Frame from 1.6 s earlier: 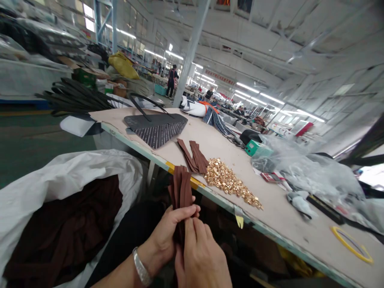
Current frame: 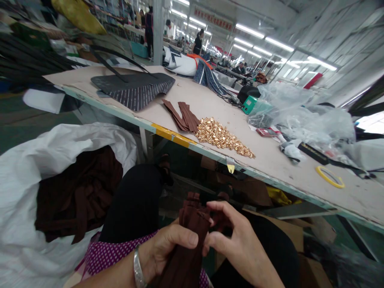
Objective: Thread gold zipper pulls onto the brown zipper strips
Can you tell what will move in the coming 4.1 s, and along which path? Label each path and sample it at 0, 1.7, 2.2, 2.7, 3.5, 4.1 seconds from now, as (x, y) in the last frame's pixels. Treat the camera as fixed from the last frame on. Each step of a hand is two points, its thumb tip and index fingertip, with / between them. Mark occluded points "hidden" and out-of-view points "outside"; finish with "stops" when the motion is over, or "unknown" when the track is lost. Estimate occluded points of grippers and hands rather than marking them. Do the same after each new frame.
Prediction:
bundle of brown zipper strips: (187, 256) hidden (201, 213) (205, 199) (209, 181) (206, 184)

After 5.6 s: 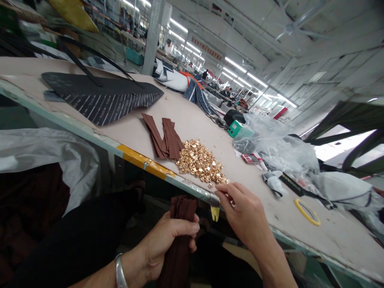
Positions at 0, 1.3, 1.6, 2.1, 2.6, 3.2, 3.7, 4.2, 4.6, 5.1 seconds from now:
bundle of brown zipper strips: (179, 248) (194, 277) (190, 265) (194, 260) (195, 262) (192, 250) (195, 244) (196, 243) (193, 243) (196, 241)
brown zipper strip: hidden hidden (214, 274) (203, 262) (210, 269) (211, 263) (211, 258) stops
gold zipper pull: (214, 189) (216, 215) stops
left hand: (199, 228)/(198, 221) (220, 271)/(218, 248) (217, 246)/(210, 230) (221, 233)/(213, 230) (222, 233)/(216, 238) (217, 224)/(209, 234) (217, 226)/(216, 234) (219, 224)/(218, 233) (217, 222)/(219, 234) (219, 221)/(219, 227)
right hand: (219, 194)/(215, 192) (211, 242)/(212, 243) (229, 237)/(226, 232) (217, 234)/(212, 233) (220, 240)/(219, 238) (225, 223)/(226, 237) (222, 220)/(222, 233) stops

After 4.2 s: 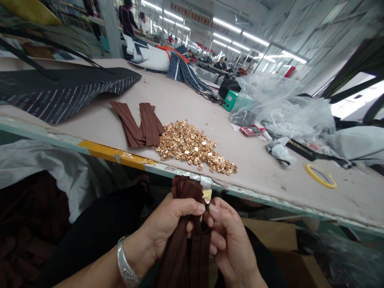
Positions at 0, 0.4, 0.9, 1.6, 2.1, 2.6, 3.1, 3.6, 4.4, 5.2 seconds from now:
bundle of brown zipper strips: (178, 236) (177, 235) (180, 234) (182, 234) (180, 240) (175, 244) (169, 245) (182, 245) (189, 244) (181, 241)
brown zipper strip: (200, 248) (200, 248) (201, 246) (200, 243) (203, 234) (215, 173) (222, 193) (221, 217) (223, 202) (219, 207)
gold zipper pull: hidden hidden hidden hidden hidden hidden (207, 189) (204, 199) stops
left hand: (206, 210)/(207, 220) (204, 208)/(208, 221) (207, 207)/(208, 213) (207, 200)/(198, 214) (207, 203)/(204, 201) (201, 220)/(198, 222) (195, 216)/(192, 219) (206, 209)/(201, 211) (206, 209)/(202, 210) (207, 216)/(204, 215)
right hand: (210, 203)/(214, 216) (210, 204)/(213, 215) (211, 204)/(213, 216) (212, 195)/(213, 208) (211, 167)/(213, 169) (201, 168)/(211, 181) (206, 189)/(206, 199) (206, 211)/(200, 199) (210, 194)/(206, 190) (209, 205)/(211, 196)

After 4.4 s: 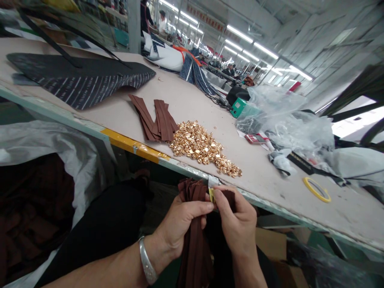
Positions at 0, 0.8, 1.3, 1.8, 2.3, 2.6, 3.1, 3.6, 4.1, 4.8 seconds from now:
bundle of brown zipper strips: (194, 234) (187, 232) (191, 250) (187, 244) (186, 243) (186, 237) (187, 230) (186, 227) (187, 225) (184, 229)
brown zipper strip: (228, 200) (223, 205) (231, 220) (235, 226) (232, 224) (227, 254) (220, 252) (220, 251) (219, 250) (219, 233)
brown zipper strip: hidden hidden hidden (204, 239) (205, 246) (206, 247) (203, 242) (202, 240) (201, 239) (204, 228)
left hand: (212, 205)/(208, 206) (214, 211)/(210, 211) (216, 239)/(209, 234) (214, 211)/(207, 217) (216, 211)/(208, 217) (213, 205)/(207, 219) (215, 208)/(215, 212) (216, 209)/(216, 207) (213, 207)/(216, 211) (211, 197)/(200, 210)
right hand: (216, 192)/(212, 188) (215, 202)/(215, 194) (208, 214)/(213, 226) (215, 216)/(212, 219) (210, 215)/(211, 217) (220, 205)/(214, 218) (215, 203)/(218, 214) (215, 203)/(217, 212) (215, 202)/(217, 212) (216, 192)/(216, 204)

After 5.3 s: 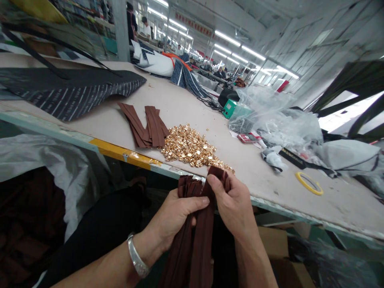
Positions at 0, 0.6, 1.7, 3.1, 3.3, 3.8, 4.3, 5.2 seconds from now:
bundle of brown zipper strips: (183, 232) (181, 237) (181, 243) (181, 248) (181, 246) (178, 241) (180, 235) (180, 233)
brown zipper strip: (203, 236) (220, 176) (229, 204) (230, 234) (234, 241) (223, 261) (218, 254) (216, 253)
brown zipper strip: hidden hidden hidden (195, 253) (198, 253) (200, 254) (200, 247) (199, 245)
left hand: (209, 200)/(205, 203) (204, 213)/(201, 216) (207, 217)/(202, 221) (209, 211)/(200, 221) (208, 209)/(201, 216) (206, 206)/(199, 220) (207, 206)/(204, 217) (209, 206)/(206, 213)
right hand: (210, 174)/(209, 180) (208, 170)/(213, 176) (208, 199)/(208, 198) (209, 225)/(205, 226) (213, 227)/(210, 225) (216, 210)/(213, 222) (212, 208)/(217, 215) (212, 208)/(216, 216)

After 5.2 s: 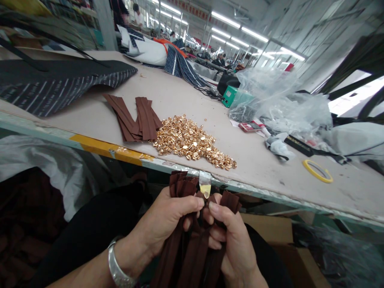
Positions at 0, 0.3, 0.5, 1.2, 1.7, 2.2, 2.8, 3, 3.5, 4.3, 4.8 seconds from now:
bundle of brown zipper strips: (174, 234) (175, 232) (176, 232) (178, 232) (182, 241) (176, 237) stops
brown zipper strip: (216, 254) (215, 254) (215, 253) (226, 196) hidden hidden hidden hidden hidden hidden hidden
brown zipper strip: (196, 246) (196, 245) (197, 244) (203, 242) (209, 239) (224, 170) (230, 173) (230, 175) (239, 172) (249, 177) (256, 171)
left hand: (206, 203)/(204, 211) (205, 201)/(203, 210) (206, 199)/(205, 210) (203, 189)/(197, 208) (212, 212)/(208, 211) (203, 209)/(197, 213) (201, 207)/(198, 210) (200, 208)/(197, 212) (200, 208)/(198, 212) (201, 210)/(198, 214) (201, 210)/(198, 215)
right hand: (211, 204)/(216, 213) (210, 201)/(214, 211) (209, 199)/(213, 211) (209, 184)/(211, 197) (206, 182)/(201, 187) (213, 166)/(215, 168) (220, 170)/(216, 170) (222, 172)/(215, 167) (226, 169)/(228, 173) (235, 173)/(235, 174) (246, 167)/(245, 169)

